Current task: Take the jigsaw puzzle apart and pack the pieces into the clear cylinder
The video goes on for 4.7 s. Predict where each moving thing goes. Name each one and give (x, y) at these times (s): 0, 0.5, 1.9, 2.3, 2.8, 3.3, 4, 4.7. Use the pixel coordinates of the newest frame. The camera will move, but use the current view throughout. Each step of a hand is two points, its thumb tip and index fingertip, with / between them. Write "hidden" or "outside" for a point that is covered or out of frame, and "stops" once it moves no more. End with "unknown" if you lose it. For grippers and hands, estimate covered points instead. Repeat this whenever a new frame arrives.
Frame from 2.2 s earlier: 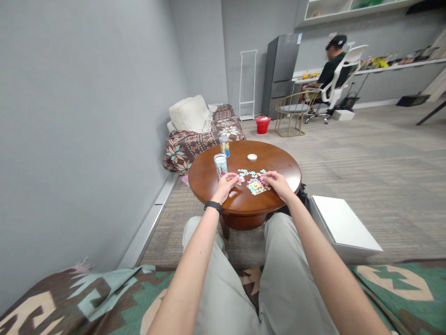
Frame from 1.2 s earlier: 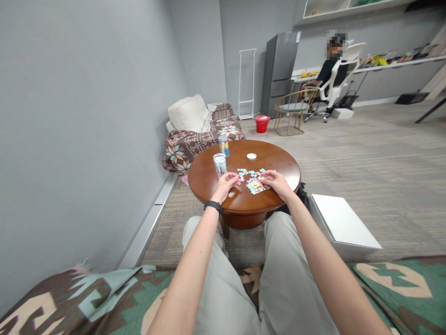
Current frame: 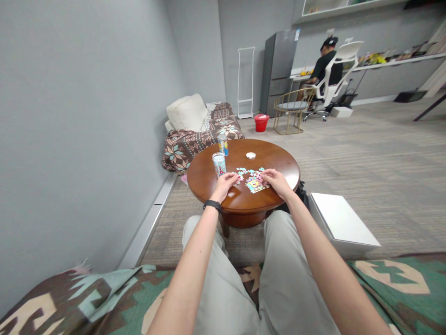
left hand: (240, 175)/(237, 177) (239, 175)/(235, 176) (242, 181)/(242, 183) (235, 181)/(239, 180) (253, 192)/(248, 182) (253, 193)/(248, 183) (246, 192)/(247, 185) (244, 192)/(245, 186)
right hand: (259, 176)/(261, 176) (259, 180)/(260, 176) (267, 174)/(265, 175) (274, 177)/(266, 174) (259, 185)/(260, 181) (262, 175)/(261, 177) (256, 183)/(255, 178) (254, 181)/(251, 178)

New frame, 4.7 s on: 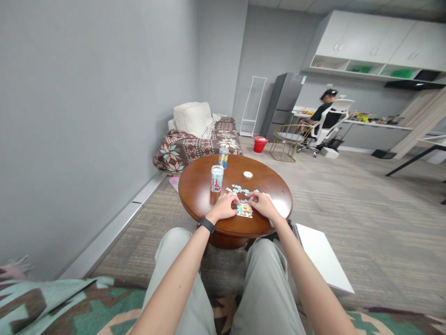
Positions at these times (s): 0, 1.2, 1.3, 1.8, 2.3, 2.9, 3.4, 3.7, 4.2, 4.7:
left hand: (236, 212)/(239, 206) (240, 206)/(240, 205) (244, 209)/(240, 207) (242, 209)/(238, 207) (239, 205)/(239, 203) (236, 197)/(236, 201) (235, 212)/(240, 206) (239, 208)/(238, 206) (243, 211)/(240, 205) (241, 204)/(238, 208)
right hand: (249, 202)/(246, 198) (250, 202)/(247, 203) (247, 207)/(247, 206) (245, 207)/(248, 206) (250, 203)/(249, 201) (243, 199)/(241, 202) (245, 217)/(245, 212) (246, 209)/(249, 211) (245, 199)/(247, 200) (242, 198)/(246, 198)

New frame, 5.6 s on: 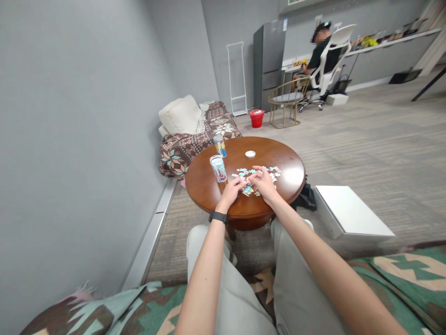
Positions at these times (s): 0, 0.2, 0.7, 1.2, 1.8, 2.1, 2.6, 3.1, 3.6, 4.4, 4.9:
left hand: (245, 184)/(241, 189) (245, 184)/(243, 189) (247, 184)/(242, 190) (246, 183)/(241, 189) (243, 182)/(245, 182) (240, 184)/(240, 180) (239, 183)/(240, 183) (249, 187)/(249, 188) (240, 182)/(240, 183) (248, 192)/(246, 187) (247, 186)/(243, 184)
right hand: (249, 179)/(253, 169) (249, 178)/(252, 166) (250, 179)/(248, 168) (249, 176)/(248, 168) (255, 181)/(254, 181) (259, 177)/(254, 179) (252, 193)/(256, 193) (254, 190)/(251, 189) (244, 196)/(246, 199) (250, 183)/(249, 184) (249, 186)/(249, 190)

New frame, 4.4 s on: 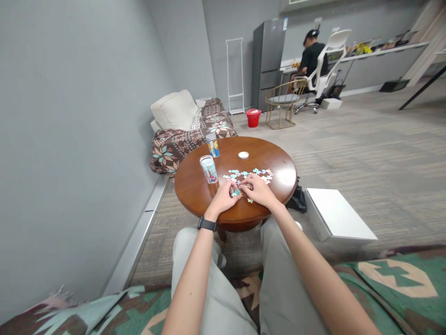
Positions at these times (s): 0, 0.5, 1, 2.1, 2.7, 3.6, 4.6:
left hand: (239, 196)/(237, 191) (238, 190)/(235, 187) (230, 185)/(232, 180) (236, 196)/(240, 193) (230, 189)/(232, 186) stops
right hand: (241, 186)/(240, 187) (240, 190)/(240, 193) (236, 198)/(234, 195) (241, 195)/(241, 196) (243, 186)/(244, 187) (240, 188)/(243, 185) (242, 185)/(242, 187)

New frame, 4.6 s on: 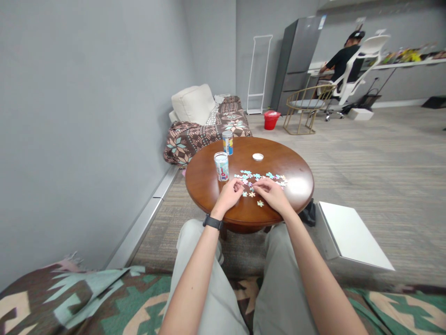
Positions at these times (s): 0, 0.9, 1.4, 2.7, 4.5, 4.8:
left hand: (242, 189)/(243, 187) (243, 189)/(243, 188) (253, 199)/(253, 192) (254, 195)/(249, 182) unknown
right hand: (253, 187)/(253, 188) (256, 187)/(257, 184) (256, 185)/(256, 185) (264, 183)/(264, 176) (259, 198)/(247, 185) (253, 199)/(247, 187)

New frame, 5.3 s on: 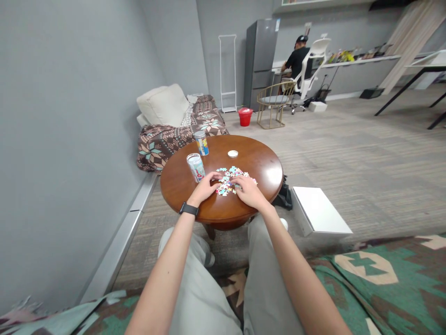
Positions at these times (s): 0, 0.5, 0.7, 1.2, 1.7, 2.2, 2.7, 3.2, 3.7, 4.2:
right hand: (237, 188)/(229, 185) (230, 191)/(225, 188) (230, 192)/(225, 187) (232, 191)/(228, 189) (232, 190)/(229, 190) (227, 198)/(219, 196) (220, 201)/(213, 199) (234, 183)/(229, 182) stops

